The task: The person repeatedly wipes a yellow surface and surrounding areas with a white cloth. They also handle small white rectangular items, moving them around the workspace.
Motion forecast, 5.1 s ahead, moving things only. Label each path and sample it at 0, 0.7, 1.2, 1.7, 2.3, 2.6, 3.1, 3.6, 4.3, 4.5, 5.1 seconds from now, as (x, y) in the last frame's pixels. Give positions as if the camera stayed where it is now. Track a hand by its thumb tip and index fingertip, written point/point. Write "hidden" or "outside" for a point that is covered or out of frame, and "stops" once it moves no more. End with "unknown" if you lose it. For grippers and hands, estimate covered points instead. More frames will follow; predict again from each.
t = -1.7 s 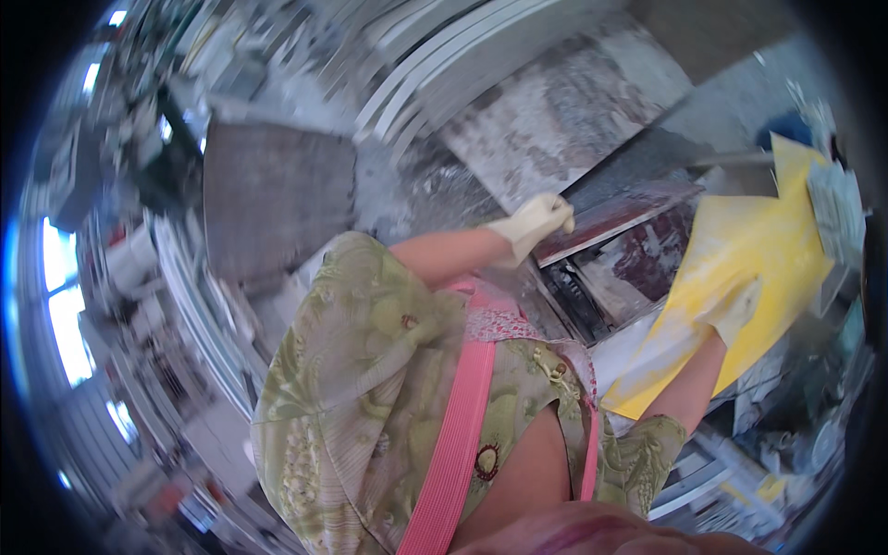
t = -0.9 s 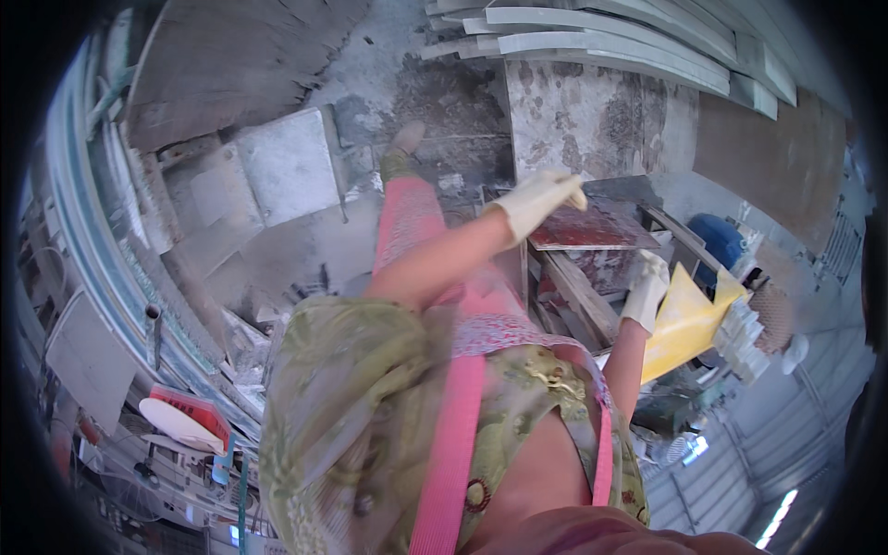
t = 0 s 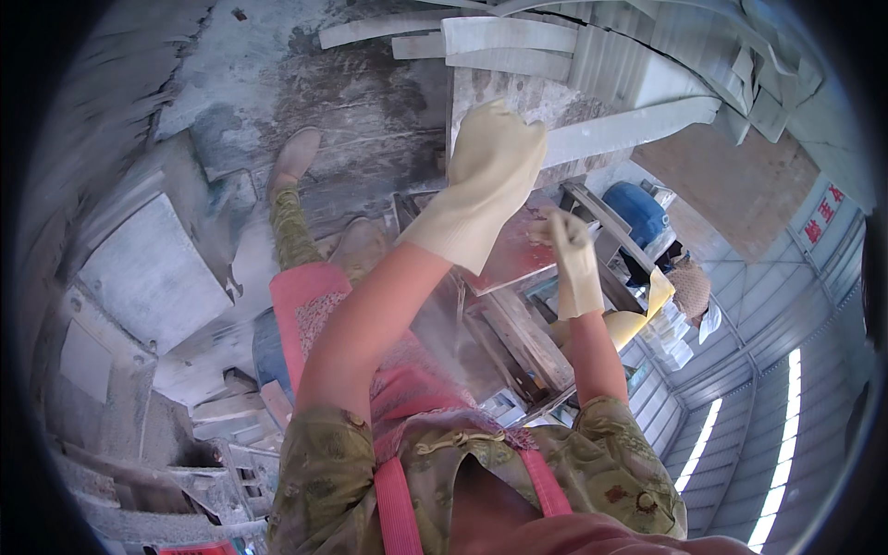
long white stone strip: (610, 133) (621, 130) (623, 133) (614, 130) (602, 120) (600, 113) (623, 88) (596, 64) (688, 131) stops
thin gray stone strip: hidden (695, 39) (747, 46) (772, 60) (781, 103) (757, 81) outside outside hidden hidden hidden
left hand: (525, 140)/(515, 144) (536, 136)/(536, 118) (529, 137)/(531, 118) (523, 138)/(524, 119) (527, 157)/(526, 119) (531, 163)/(527, 116) (518, 114)/(506, 82) (472, 57)/(465, 42) (555, 350)/(543, 337) (533, 427)/(521, 420) (522, 433)/(515, 429)
right hand: (560, 211)/(553, 208) (630, 17)/(629, 2) (684, 18)/outside (772, 55)/(706, 12) (790, 61)/(704, 11) (757, 29)/outside (616, 72)/(591, 15) (538, 366)/(533, 336) (497, 424)/(485, 418) (481, 423)/(471, 417) (431, 452)/(433, 453)

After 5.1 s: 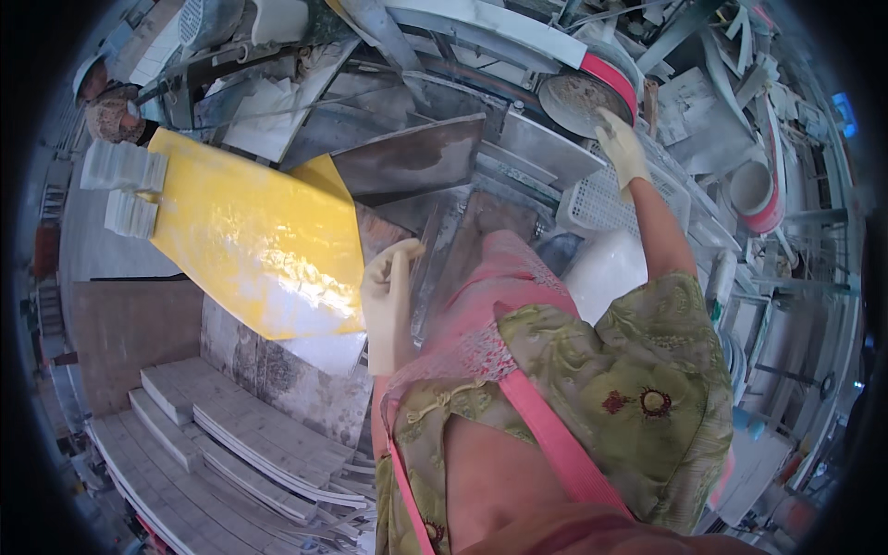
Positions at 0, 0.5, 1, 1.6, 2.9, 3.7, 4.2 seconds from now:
bunch of white square tiles: (552, 42) (554, 44) (527, 35) (429, 90) (307, 254) (302, 266) (301, 272)
bunch of white square tiles: hidden hidden hidden hidden (476, 11) (494, 25) (520, 37)
left hand: (399, 253)/(409, 245) (433, 160)/(441, 162) (442, 126)/(449, 130) (385, 199)/(386, 197) (310, 242)/(300, 249) (309, 256)/(300, 263) (311, 262)/(305, 276)
right hand: (597, 127)/(599, 109) (570, 75)/(559, 44) (540, 54)/(523, 24) (434, 78)/(428, 73) (501, 26)/(502, 14) (510, 35)/(511, 17) (529, 52)/(516, 30)

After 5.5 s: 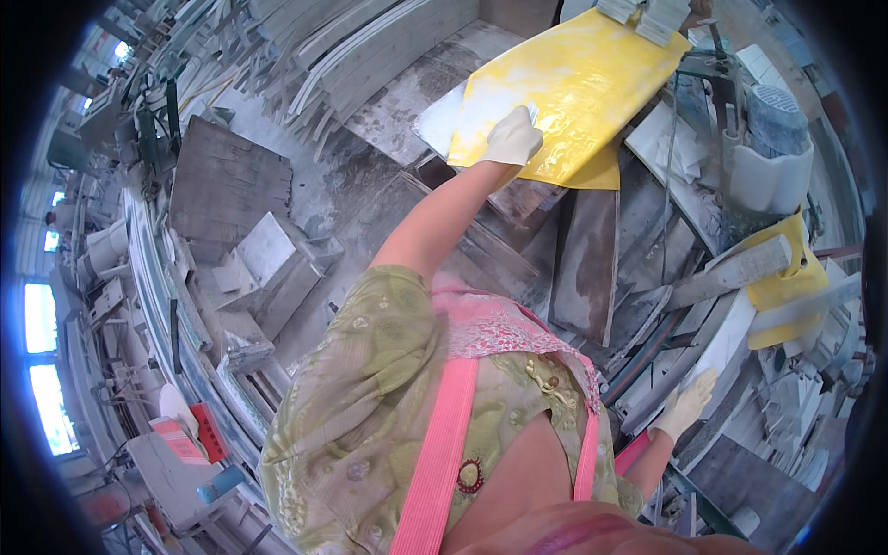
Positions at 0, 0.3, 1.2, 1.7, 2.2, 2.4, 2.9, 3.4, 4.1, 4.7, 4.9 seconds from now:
bunch of white square tiles: (527, 118) (527, 118) (519, 113) (527, 122) (514, 131) (518, 127) (523, 116) (528, 110) (521, 107) (529, 108) (531, 109)
bunch of white square tiles: (708, 377) (714, 365) (560, 144) hidden hidden hidden hidden hidden hidden hidden hidden
bunch of white square tiles: hidden hidden (716, 350) (716, 350) (716, 350) (716, 350) (716, 350) (706, 374) (717, 352) (704, 372) (697, 383)
left hand: (533, 129)/(523, 122) (531, 132)/(524, 125) (530, 114)/(514, 125) (537, 139)/(502, 112) (525, 146)/(493, 116) (528, 145)/(496, 110) (532, 131)/(511, 118) (534, 127)/(514, 112) (532, 125)/(509, 106) (538, 125)/(521, 108) (538, 126)/(522, 110)
right hand: (684, 389)/(711, 369) (716, 356)/(718, 359) (539, 138)/(552, 139) (513, 170)/(547, 141) (529, 174)/(538, 149) (528, 175)/(538, 150) (610, 207)/(622, 190) (688, 361)/(705, 365) (710, 348)/(721, 356) (695, 371)/(712, 373) (682, 390)/(705, 378)

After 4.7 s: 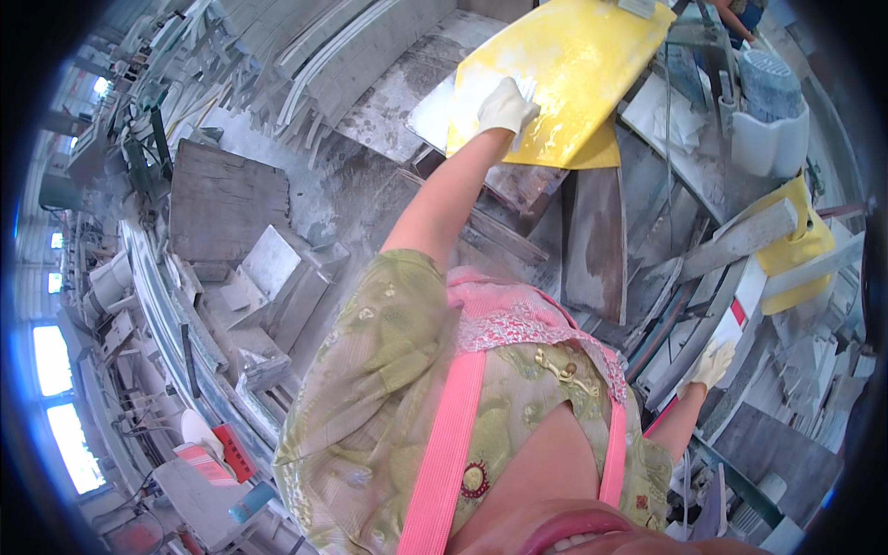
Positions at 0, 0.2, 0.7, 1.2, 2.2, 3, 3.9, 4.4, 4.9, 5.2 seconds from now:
bunch of white square tiles: (522, 93) (524, 93) (522, 96) (529, 89) (489, 91) (515, 99) (510, 101) (505, 101) (504, 97) (500, 96)
bunch of white square tiles: (721, 341) (715, 353) (706, 365) (715, 356) (716, 343) (684, 222) hidden hidden hidden hidden
left hand: (533, 109)/(513, 94) (533, 110)/(515, 95) (535, 109)/(513, 93) (536, 109)/(520, 97) (514, 96)/(504, 91) (535, 106)/(513, 97) (532, 117)/(505, 94) (532, 114)/(502, 92) (524, 101)/(494, 84) (528, 106)/(504, 86)
right hand: (712, 341)/(729, 342) (700, 362)/(722, 347) (675, 393)/(707, 369) (714, 372)/(727, 361) (707, 358)/(727, 336) (697, 222)/(689, 215) (505, 146)/(528, 119) (503, 164)/(531, 104) (567, 156)/(594, 122) (726, 275)/(735, 279)

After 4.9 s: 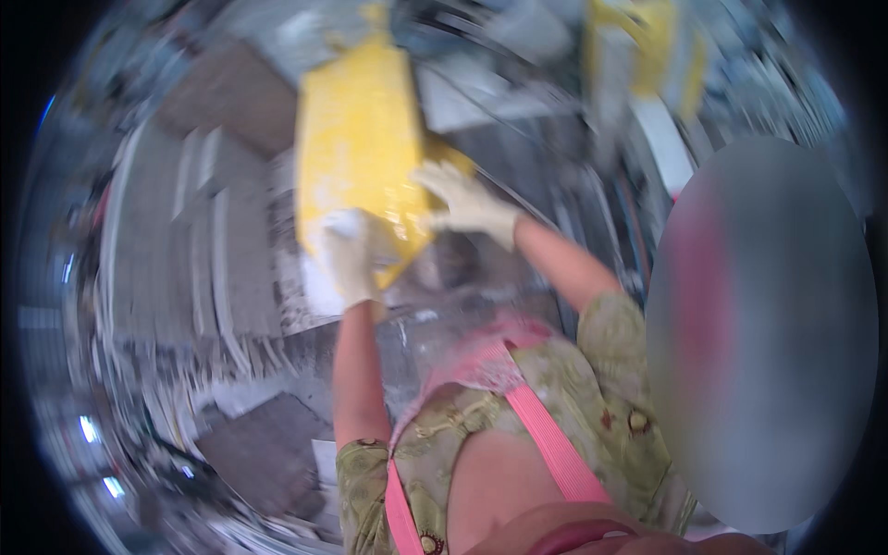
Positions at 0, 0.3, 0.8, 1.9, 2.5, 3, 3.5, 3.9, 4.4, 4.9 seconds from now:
bunch of white square tiles: (347, 226) (343, 232) (354, 231) (353, 219) (355, 218) (357, 217) (363, 211) (373, 203) (384, 209) (398, 219)
bunch of white square tiles: (669, 155) (669, 155) (654, 124) (686, 214) (682, 200) (684, 181) (442, 210) (350, 257) hidden hidden
left hand: (361, 215)/(332, 223) (366, 219)/(338, 219) (371, 220)/(338, 233) (374, 210)/(342, 220) (374, 211)/(342, 222) (377, 211)/(345, 222) (384, 209)/(348, 218) (393, 197)/(358, 210) (382, 211)/(368, 215) (389, 221)/(357, 222)
right hand: (427, 221)/(417, 173) (631, 144)/(641, 134) (645, 130)/(659, 115) (690, 247)/(696, 212) (688, 214)/(684, 177) (684, 185)/(690, 172) (482, 151)/(479, 151) (387, 219)/(393, 197) (410, 250)/(410, 210) (419, 263)/(429, 227)

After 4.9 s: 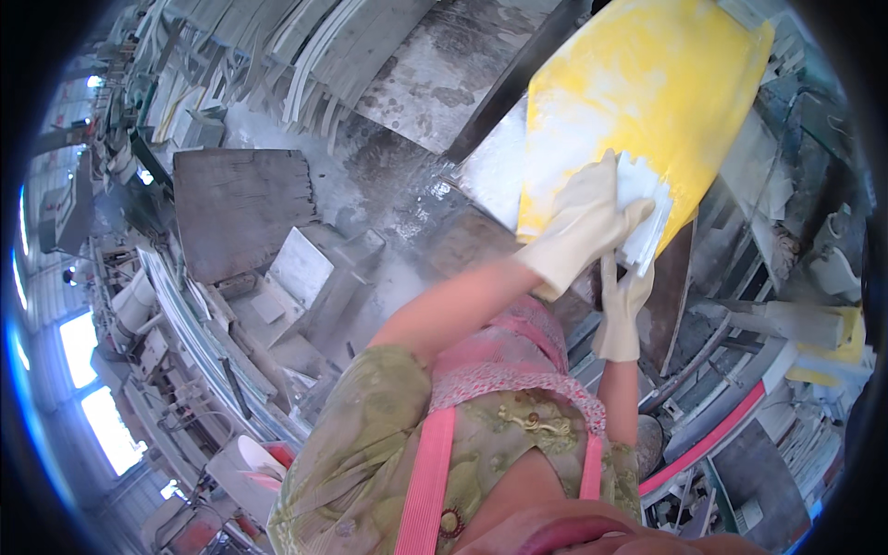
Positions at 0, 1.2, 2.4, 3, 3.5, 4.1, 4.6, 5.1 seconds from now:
bunch of white square tiles: (638, 201) (620, 236) (631, 169) (635, 173) (636, 169) (625, 173) (633, 166) (639, 167)
bunch of white square tiles: (777, 369) (777, 369) (777, 369) (762, 371) (744, 388) (761, 374) (643, 207) hidden
left hand: (645, 209)/(603, 151) (631, 236)/(596, 162) (649, 203)/(604, 128) (645, 200)/(616, 161) (646, 197)/(617, 154) (656, 200)/(595, 116) (658, 197)/(601, 126) (660, 210)/(597, 137)
right hand: (603, 248)/(638, 228) (586, 254)/(613, 227) (714, 314)/(740, 302) (754, 367)/(764, 374) (721, 393)/(747, 385) (766, 372)/(765, 356) (635, 195)/(644, 166) (595, 226)/(638, 181)

